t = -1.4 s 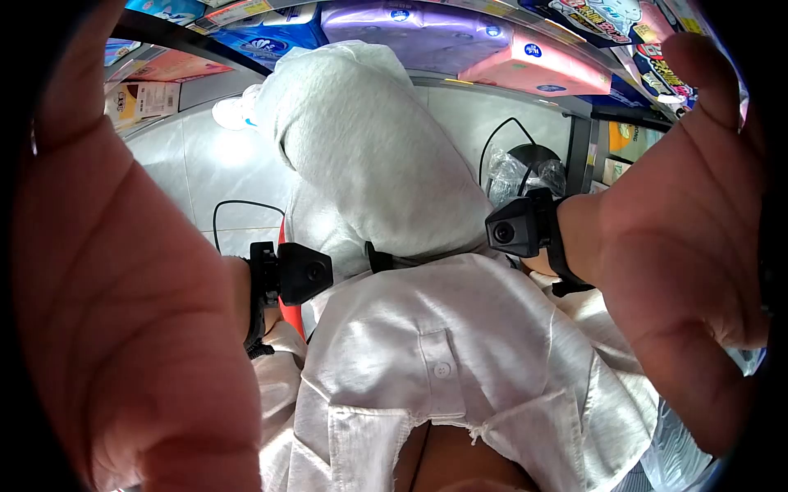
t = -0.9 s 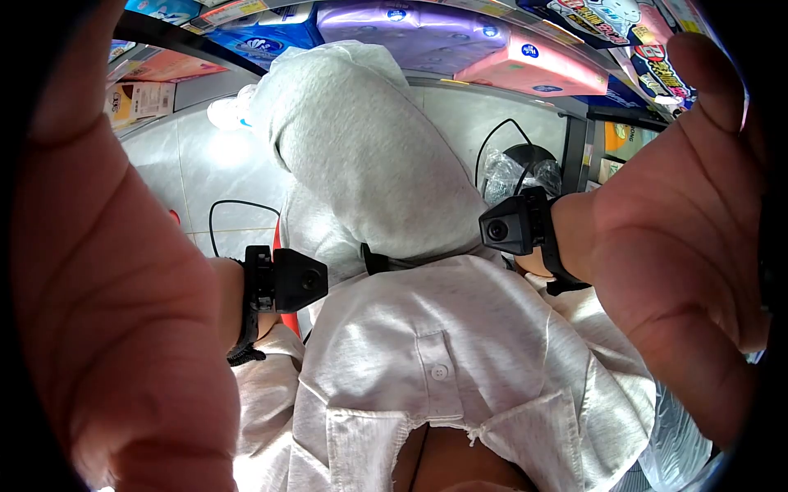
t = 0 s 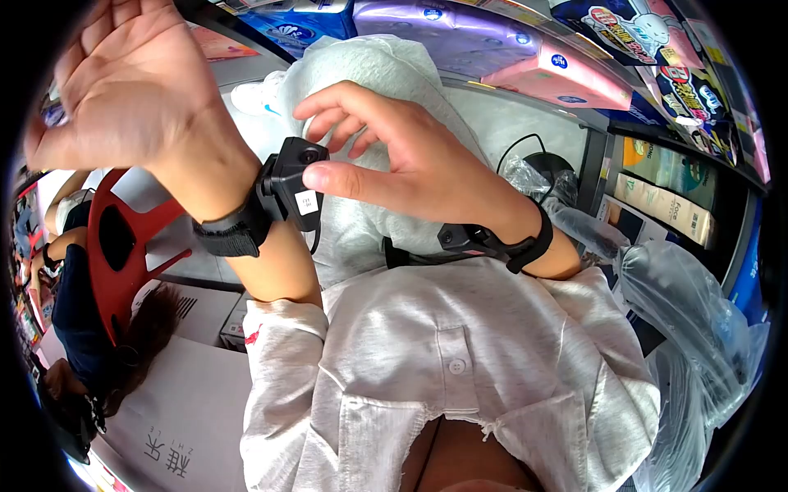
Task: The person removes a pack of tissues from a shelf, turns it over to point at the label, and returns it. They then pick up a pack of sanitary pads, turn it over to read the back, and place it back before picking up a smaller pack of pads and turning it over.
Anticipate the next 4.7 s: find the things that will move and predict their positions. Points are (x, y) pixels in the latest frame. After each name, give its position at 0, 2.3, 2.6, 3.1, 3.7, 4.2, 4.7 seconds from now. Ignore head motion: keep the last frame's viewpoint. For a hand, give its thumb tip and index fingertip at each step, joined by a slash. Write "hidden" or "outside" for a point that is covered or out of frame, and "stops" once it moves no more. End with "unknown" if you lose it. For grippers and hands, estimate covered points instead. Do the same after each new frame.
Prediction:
right hand: (315, 174)/(306, 112) (524, 142)/(511, 142) (503, 124)/(494, 130) (497, 113)/(500, 120) (496, 84)/(490, 87) (585, 77)/(601, 69) (556, 95)/(565, 53)

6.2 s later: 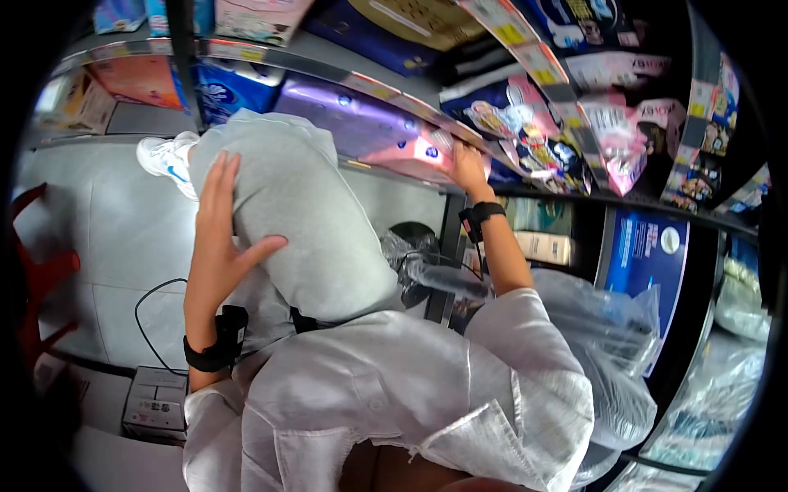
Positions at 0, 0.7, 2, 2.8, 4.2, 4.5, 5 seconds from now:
pink WeiJia tissue pack: (425, 155) (441, 178) (470, 423) (354, 273) (385, 395) (361, 324) (353, 333)
left hand: (281, 237)/(240, 154) (291, 232)/(261, 159) (432, 474)/outside (297, 356)/(275, 287) (293, 423)/(256, 404) (268, 405)/(233, 378) (265, 416)/(233, 387)
right hand: (438, 162)/(455, 133) (501, 188)/(505, 184) (632, 435)/(662, 416) (429, 324)/(436, 273) (468, 468)/(505, 461) outside outside

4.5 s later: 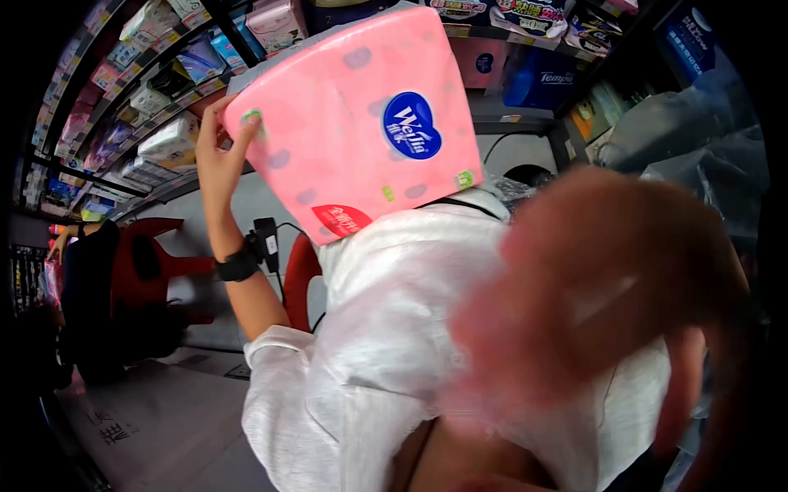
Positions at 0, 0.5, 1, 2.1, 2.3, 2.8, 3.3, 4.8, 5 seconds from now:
pink WeiJia tissue pack: (363, 121) (354, 125) (353, 128) (350, 130) (346, 130) (343, 137) (341, 143) (356, 137) (355, 139)
left hand: (250, 117)/(237, 99) (245, 121)/(234, 100) (246, 122)/(232, 101) (243, 123)/(232, 102) (237, 126)/(226, 106) (179, 203)/(195, 150) (171, 180)/(167, 145) (198, 133)/(211, 131) (194, 130)/(209, 133)
right hand: outside/(535, 486) (682, 448)/(671, 477) (656, 446)/(632, 476) outside/(487, 420) (515, 322)/(389, 204) (431, 25)/(413, 6) (474, 61)/(443, 40) outside/(467, 3) outside/(475, 1)

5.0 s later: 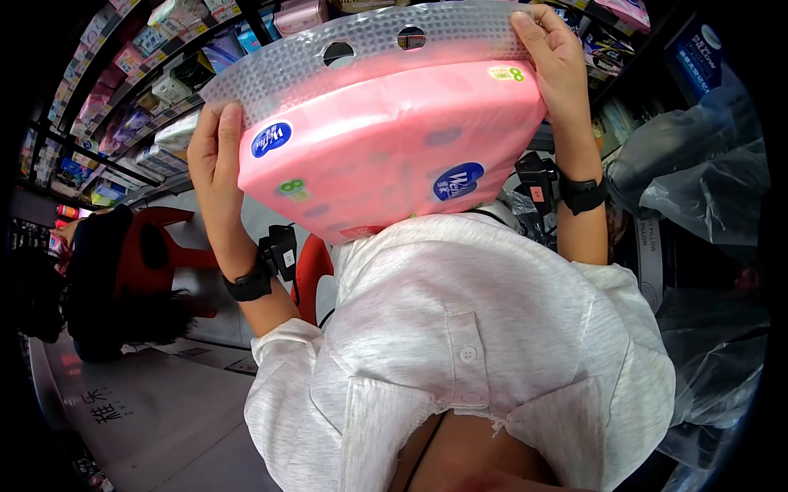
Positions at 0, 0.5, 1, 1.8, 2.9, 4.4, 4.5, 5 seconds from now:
pink WeiJia tissue pack: (388, 133) (390, 135) (391, 134) (391, 134) (388, 129) (384, 113) (382, 117) (388, 123)
left hand: (232, 108)/(245, 114) (226, 107)/(237, 115) (226, 107)/(235, 123) (225, 107)/(235, 124) (199, 144)/(196, 130) (411, 199)/(404, 170) (408, 198)/(399, 171) (409, 188)/(402, 167)
right hand: (515, 15)/(504, 17) (526, 17)/(518, 24) (535, 14)/(508, 13) (538, 14)/(512, 21) (517, 29)/(506, 30) (406, 134)/(377, 121) (419, 133)/(388, 116) (466, 135)/(446, 109)

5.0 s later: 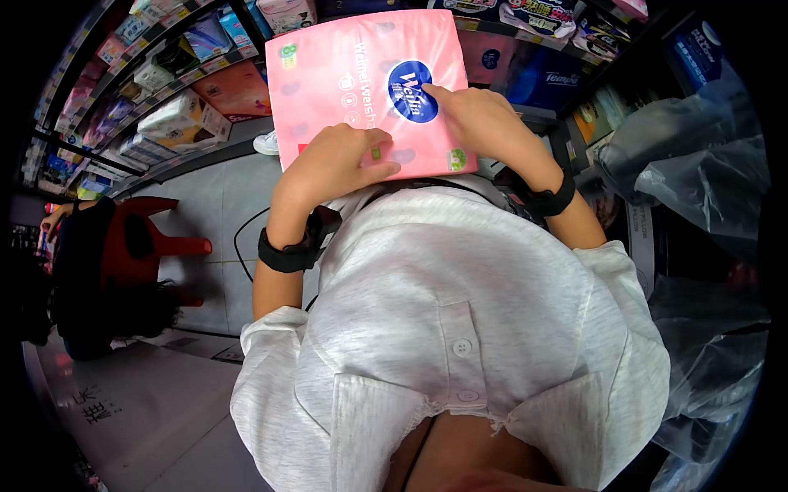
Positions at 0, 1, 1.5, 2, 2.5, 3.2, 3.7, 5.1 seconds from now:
pink WeiJia tissue pack: (369, 98) (372, 96) (393, 56) (389, 61) (436, 70) (443, 68) (436, 74) (436, 60)
left hand: (391, 165)/(384, 144) (315, 113)/(272, 78) (250, 125)/(313, 61) (318, 150)/(324, 44) (401, 197)/(412, 106) (374, 181)/(386, 123) (402, 204)/(394, 96) (384, 184)/(372, 90)
right hand: (453, 111)/(432, 84) (462, 86)/(453, 83) (407, 121)/(438, 4) (440, 182)/(436, 91) (527, 181)/(514, 129) (530, 173)/(468, 94) (503, 173)/(464, 100) (499, 137)/(487, 50)

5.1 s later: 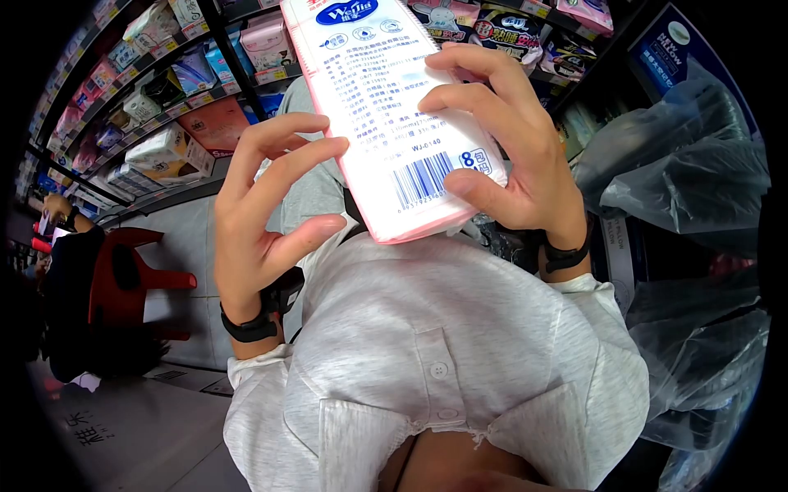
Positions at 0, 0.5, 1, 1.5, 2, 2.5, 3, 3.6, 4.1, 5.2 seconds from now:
pink WeiJia tissue pack: (392, 113) (382, 119) (363, 131) (363, 133) (362, 132) (365, 129) (375, 114) (376, 97) (393, 91) (403, 105)
left hand: (351, 225)/(338, 143) (346, 232)/(332, 148) (353, 244)/(332, 146) (353, 243)/(327, 159) (343, 237)/(318, 162) (341, 226)/(313, 162) (320, 169)/(318, 112) (284, 34)/(303, 14) (296, 5)/outside (311, 1)/outside
right hand: (449, 177)/(438, 98) (435, 193)/(397, 120) (407, 210)/(374, 133) (409, 213)/(407, 122) (398, 226)/(427, 114) (396, 196)/(444, 115) (427, 77)/(392, 61) (366, 5)/(341, 6) outside outside

